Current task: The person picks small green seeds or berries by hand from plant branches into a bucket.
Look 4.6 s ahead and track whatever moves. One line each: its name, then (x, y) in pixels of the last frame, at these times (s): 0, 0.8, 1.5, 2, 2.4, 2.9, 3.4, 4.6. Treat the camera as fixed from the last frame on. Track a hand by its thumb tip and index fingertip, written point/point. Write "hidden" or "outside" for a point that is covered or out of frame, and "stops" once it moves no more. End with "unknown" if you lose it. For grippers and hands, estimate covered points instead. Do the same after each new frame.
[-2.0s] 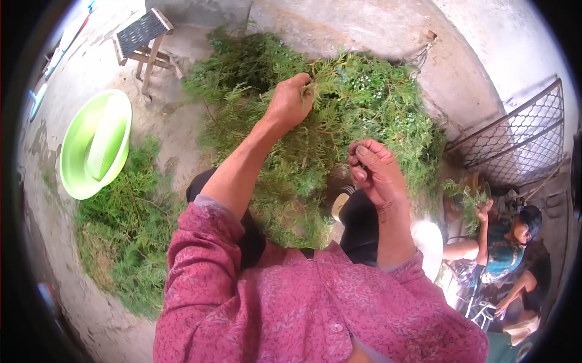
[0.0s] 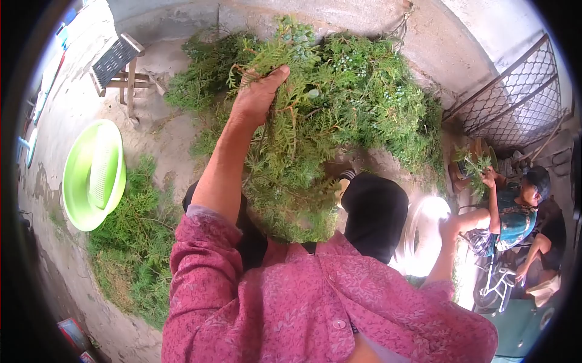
leafy green cypress branch: (289, 127) (287, 125) (294, 127) (291, 129) (293, 130) (291, 129) (297, 133) (323, 125)
handful of small green seed cones: hidden hidden (358, 124) (341, 143) (358, 161) (336, 154) hidden hidden
left hand: (285, 71)/(278, 71) (288, 67)/(284, 89) (308, 76)/(301, 95) (307, 79)/(296, 103) (309, 87)/(306, 89) (307, 86)/(302, 80) (306, 89)/(295, 108) (321, 93)/(318, 101)
right hand: (446, 214)/(449, 209) (328, 140)/(338, 139) (363, 110)/(353, 111) (334, 122)/(330, 137) (367, 149)/(352, 150) (330, 129)/(330, 146) (456, 194)/(462, 189) (340, 108)/(333, 104)

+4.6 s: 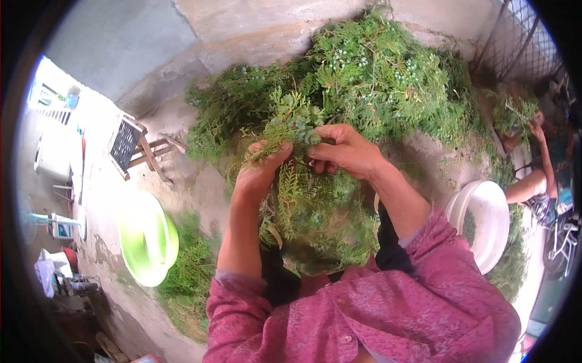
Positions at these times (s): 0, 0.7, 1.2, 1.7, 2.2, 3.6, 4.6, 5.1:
leafy green cypress branch: (300, 177) (307, 180) (302, 184) (298, 184) (295, 187) (294, 187) (271, 175) (249, 192)
handful of small green seed cones: hidden (330, 174) (324, 181) (327, 183) (321, 178) hidden (364, 135) hidden
left hand: (286, 142)/(290, 148) (295, 145)/(293, 143) (290, 148)/(285, 149) (282, 152)/(277, 150) (282, 156)/(267, 154) (280, 155)/(275, 164) (210, 147)/(214, 145) (185, 155)/(202, 154)
right hand: (312, 152)/(304, 148) (319, 162)/(314, 165) (309, 170)/(305, 179) (316, 172)/(312, 177) (310, 166)/(309, 169) (305, 159)/(309, 158) (359, 124)/(360, 128) (483, 222)/(491, 213)

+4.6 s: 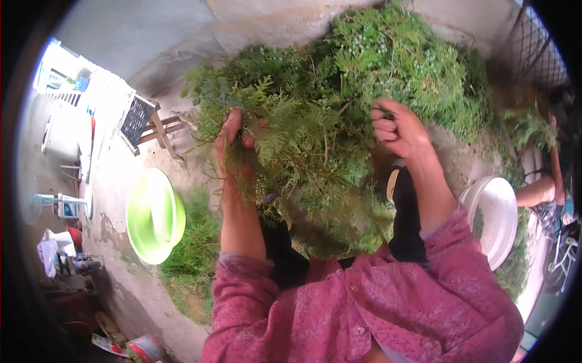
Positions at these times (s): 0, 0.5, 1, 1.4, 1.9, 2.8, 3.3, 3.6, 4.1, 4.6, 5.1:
leafy green cypress branch: (291, 145) (267, 160) (260, 165) (251, 179) (267, 176) (268, 181) (277, 187) (286, 187) stops
handful of small green seed cones: hidden hidden hidden hidden hidden hidden hidden (357, 164) (334, 140) (324, 140) (333, 132)
left hand: (230, 113)/(234, 111) (203, 119)/(221, 120) (235, 118)/(240, 130) (227, 129)/(244, 138) (262, 128)/(270, 117) (270, 142)/(290, 131) (283, 150)/(291, 149) (289, 155)/(293, 156) (283, 153)/(291, 159) (288, 154)/(292, 159) (291, 154)/(295, 160)
right hand: (381, 101)/(382, 106) (493, 218)/(501, 210) (320, 150)/(317, 131) (290, 169)/(291, 169) (323, 130)/(324, 127) (281, 129)/(310, 124) (345, 156)/(351, 166) (366, 153)/(359, 147) (301, 147)/(328, 117) (298, 137)/(316, 102) (310, 130)/(322, 120)

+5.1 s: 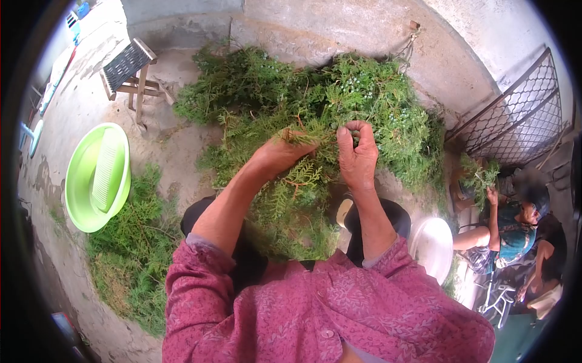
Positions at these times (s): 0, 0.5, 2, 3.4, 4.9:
leafy green cypress branch: (296, 172) (306, 179) (319, 162) (337, 165) (335, 164)
left hand: (316, 144)/(312, 151) (331, 156)/(324, 161) (331, 143)/(322, 154) (340, 148)/(332, 154) (339, 147)/(332, 156)
right hand: (341, 130)/(347, 127) (370, 138)/(369, 142) (385, 123)/(382, 124) (386, 128)/(385, 126) (367, 126)/(365, 131)

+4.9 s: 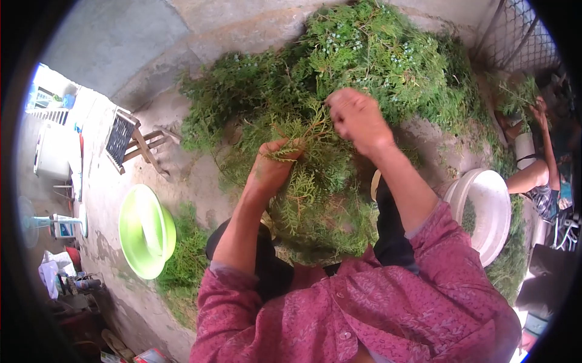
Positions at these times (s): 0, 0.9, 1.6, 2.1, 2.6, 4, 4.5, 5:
leafy green cypress branch: (307, 168) (296, 167) (297, 162) (288, 172) (276, 174) (242, 194) (241, 195) (236, 187)
handful of small green seed cones: hidden (351, 128) hidden hidden hidden (313, 202) hidden hidden
left hand: (302, 146)/(301, 158) (299, 147)/(296, 161) (278, 139)/(281, 150) (283, 150)/(282, 161) (277, 152)/(275, 164) (219, 151)/(234, 151) (155, 144)/(165, 143) (157, 136)/(170, 139)
right hand: (326, 105)/(328, 111) (336, 109)/(342, 125) (330, 128)/(328, 127) (299, 143)/(295, 142) (310, 163)/(316, 168) (292, 180)/(293, 191) (500, 203)/(508, 187) (347, 180)/(344, 164)

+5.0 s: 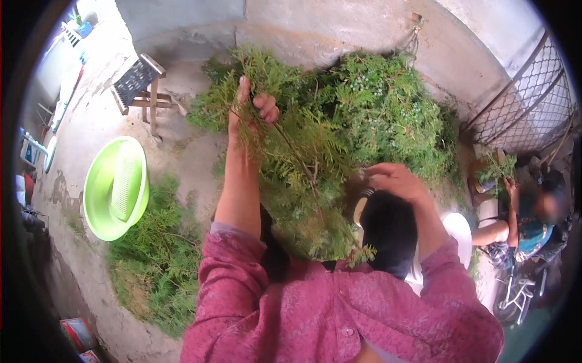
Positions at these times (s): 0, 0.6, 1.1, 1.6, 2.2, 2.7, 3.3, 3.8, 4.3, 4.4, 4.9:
leafy green cypress branch: (296, 156) (304, 143) (330, 113) (312, 102) (330, 120) (346, 142) (343, 153) (339, 155) (337, 157) (337, 156) (342, 158)
left hand: (241, 81)/(254, 89) (228, 77)/(252, 75) (253, 81)/(252, 78) (342, 115)/(326, 95) (319, 107)/(324, 112) (340, 129)/(343, 135) (340, 134)/(340, 142) (337, 138)/(338, 146) (329, 136)/(331, 142) (330, 135)/(332, 142) (341, 150)/(340, 157)
right hand: (374, 180)/(370, 171) (331, 156)/(325, 154) (353, 133)/(356, 133) (328, 145)/(330, 145) (329, 153)/(327, 152) (362, 125)/(360, 111) (357, 133)/(353, 127) (343, 138)/(343, 140) (353, 135)/(345, 129) (346, 141)/(338, 132) (350, 142)/(350, 141)

